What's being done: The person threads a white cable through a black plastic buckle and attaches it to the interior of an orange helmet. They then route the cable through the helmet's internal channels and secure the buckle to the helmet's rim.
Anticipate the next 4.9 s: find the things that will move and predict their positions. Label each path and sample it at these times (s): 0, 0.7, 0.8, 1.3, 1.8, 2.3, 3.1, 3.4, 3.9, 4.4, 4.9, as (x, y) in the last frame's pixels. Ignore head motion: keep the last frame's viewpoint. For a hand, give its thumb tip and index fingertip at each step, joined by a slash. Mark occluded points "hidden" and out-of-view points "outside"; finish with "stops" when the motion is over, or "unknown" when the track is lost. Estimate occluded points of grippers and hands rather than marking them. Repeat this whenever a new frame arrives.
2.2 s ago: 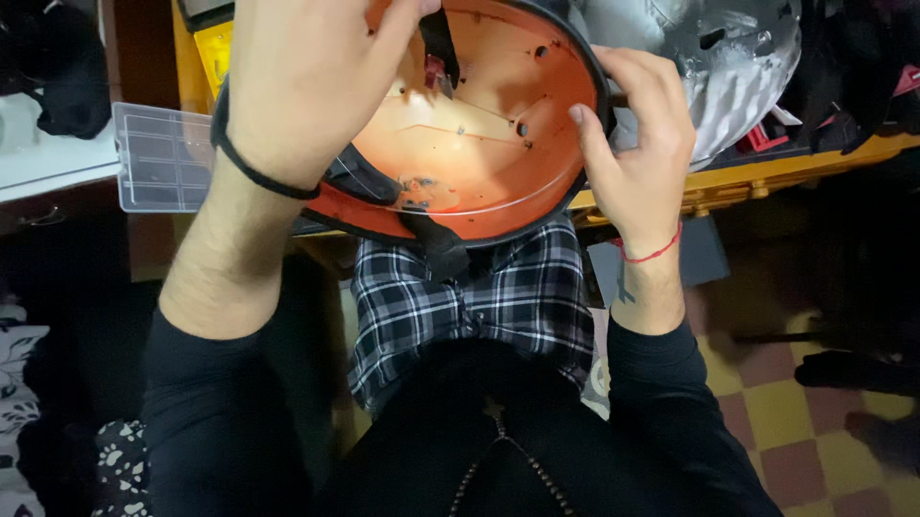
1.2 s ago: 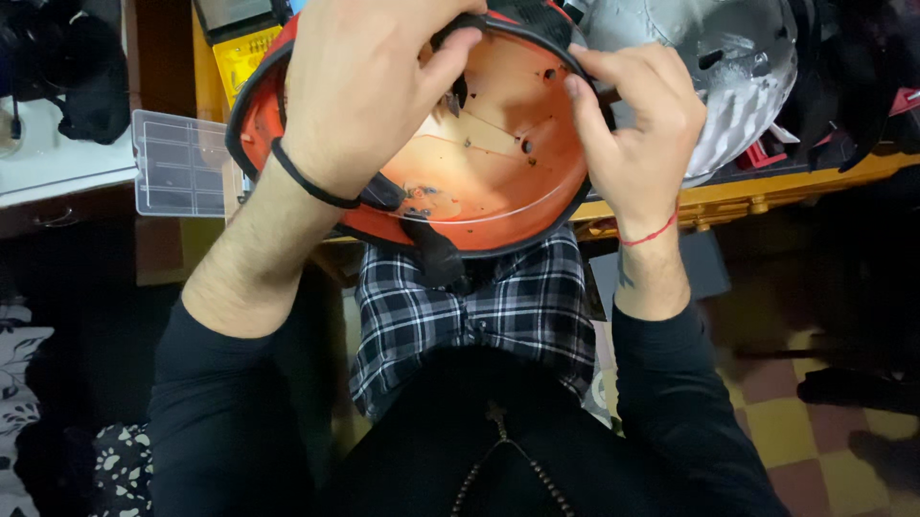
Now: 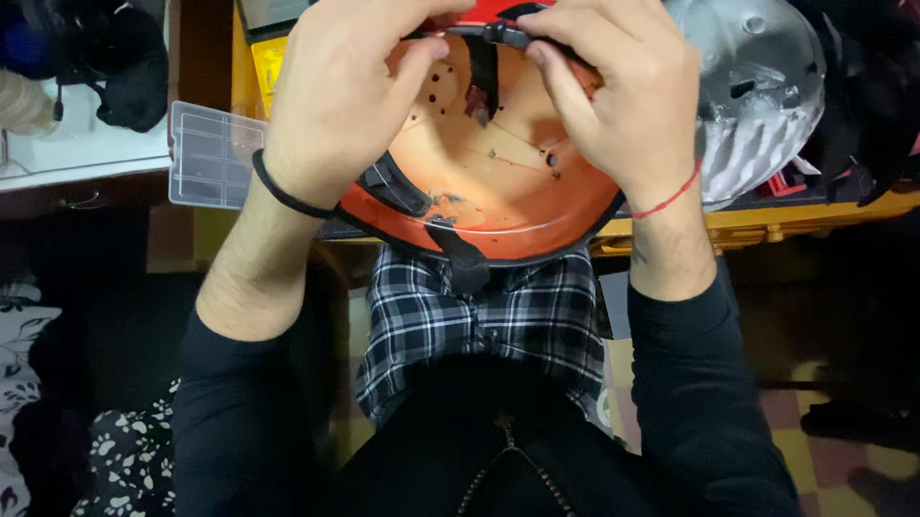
left hand: (434, 36)/(463, 6) (432, 42)/(441, 17) (442, 45)/(449, 19) (468, 95)/(450, 54) (466, 118)/(448, 128) (469, 120)/(456, 114) (515, 94)/(524, 66) (523, 81)/(527, 84) (516, 79)/(522, 75) (505, 82)/(516, 55) (472, 57)/(498, 54)
right hand: (538, 35)/(524, 26) (527, 42)/(530, 35) (525, 43)/(530, 39) (525, 98)/(543, 102) (524, 134)/(545, 145) (538, 132)/(546, 131) (547, 98)/(544, 98) (547, 87)/(553, 80) (542, 86)/(546, 78) (540, 81)/(549, 70) (558, 53)/(537, 53)

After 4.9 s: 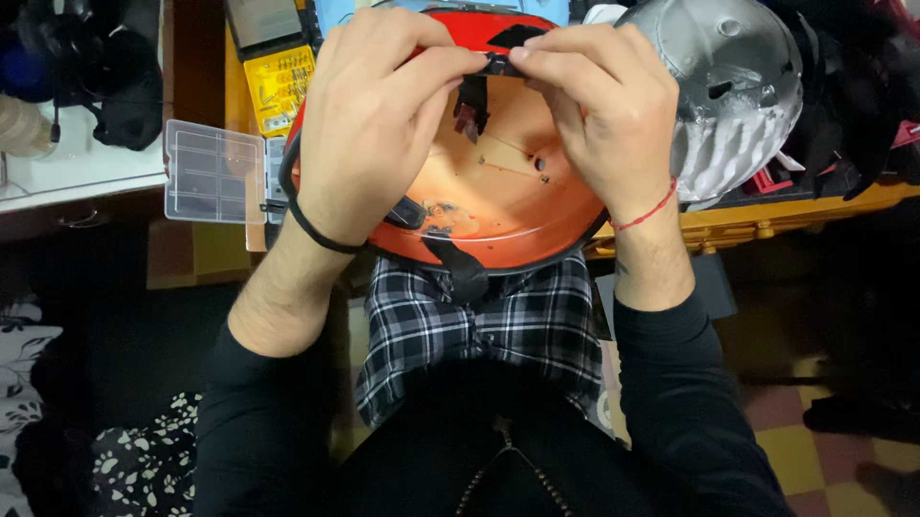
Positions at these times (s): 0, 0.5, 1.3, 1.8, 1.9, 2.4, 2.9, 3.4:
orange helmet shell: (460, 136) (463, 134) (462, 151) (478, 175) (482, 174) (495, 163) (498, 159) (504, 157)
left hand: (452, 61)/(478, 58) (387, 102)/(359, 36) (310, 175)/(312, 103) (306, 179)/(335, 131) (315, 184)/(340, 121) (352, 178)/(332, 88) (386, 208)/(294, 95) (441, 220)/(328, 125)
right hand: (536, 55)/(516, 56) (572, 57)/(521, 43) (584, 42)/(530, 11) (566, 64)/(527, 39) (567, 64)/(530, 37) (576, 60)/(542, 26) (590, 64)/(553, 26) (613, 80)/(588, 37)

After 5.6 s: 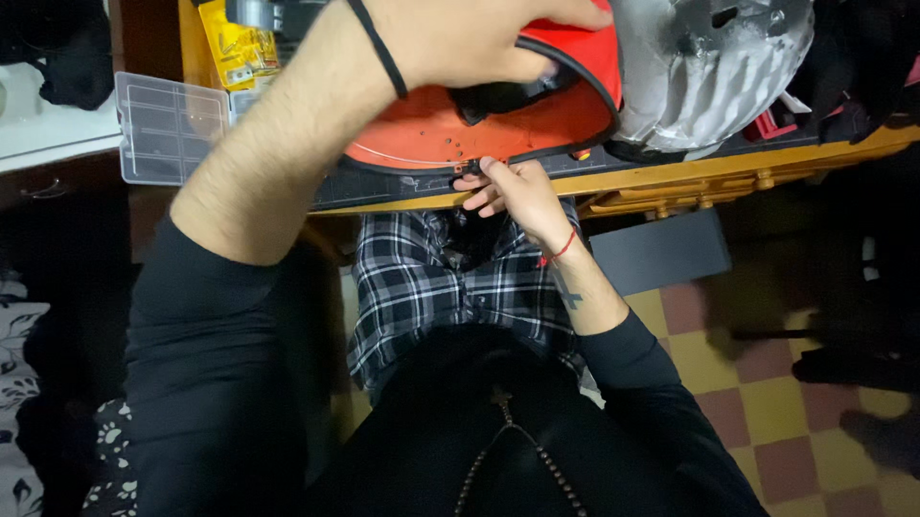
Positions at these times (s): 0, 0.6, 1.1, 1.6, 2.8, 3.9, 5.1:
orange helmet shell: (460, 65) (464, 72) (463, 70) (467, 68) (470, 82) stops
right hand: (483, 159)/(462, 181) (497, 154)/(466, 186) (497, 155)/(467, 189) (502, 152)/(475, 181) (577, 155)/(582, 140) (567, 153)/(572, 139) (571, 149)/(570, 148)

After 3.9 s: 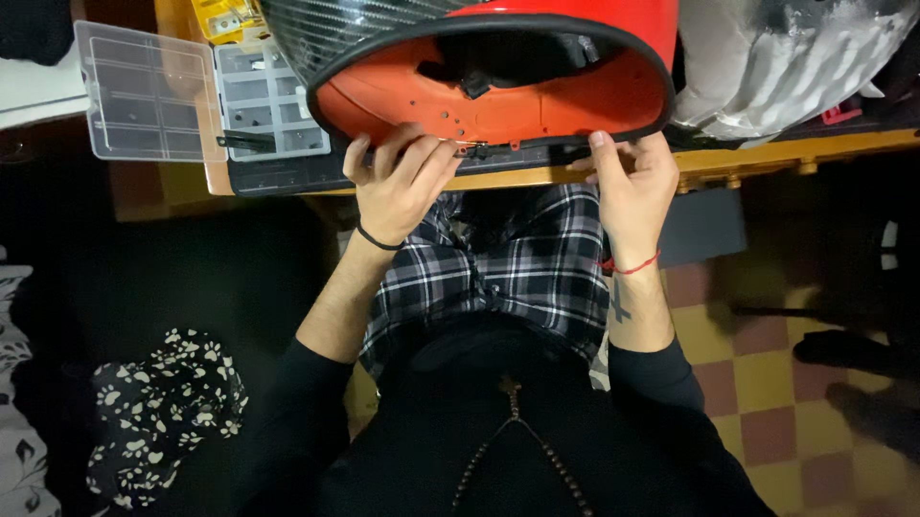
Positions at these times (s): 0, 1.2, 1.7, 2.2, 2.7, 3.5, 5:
orange helmet shell: (482, 55) (488, 51) (485, 56) (485, 55) (487, 51) (485, 50) (500, 42)
left hand: (455, 152)/(452, 145) (458, 140)/(457, 144) (457, 154)/(454, 145) (462, 152)/(456, 141) (464, 145)/(460, 141) (464, 153)/(460, 141) (397, 165)/(379, 163)
right hand: (600, 138)/(607, 121) (605, 132)/(603, 131) (601, 132)/(589, 150) (602, 134)/(590, 150) (604, 135)/(592, 151) (603, 134)/(590, 157) (601, 127)/(590, 146)

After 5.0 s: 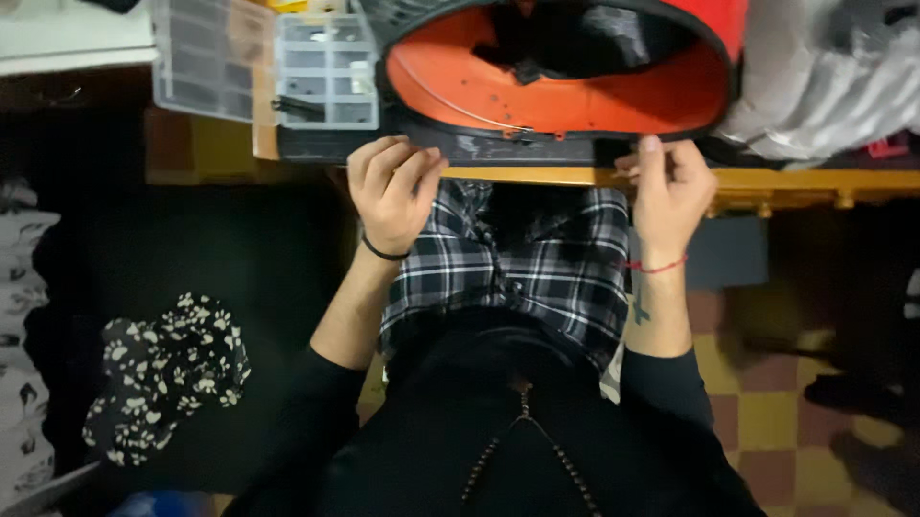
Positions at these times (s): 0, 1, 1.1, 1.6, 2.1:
orange helmet shell: (558, 46) (587, 22) (581, 20) (568, 20) (568, 20)
left hand: (445, 152)/(429, 147) (443, 131)/(413, 79) (428, 142)/(413, 106) (312, 135)/(300, 122) (320, 147)/(313, 142)
right hand: (648, 139)/(634, 157) (663, 145)/(635, 171) (653, 152)/(628, 182) (455, 191)/(450, 189) (376, 156)/(369, 148)

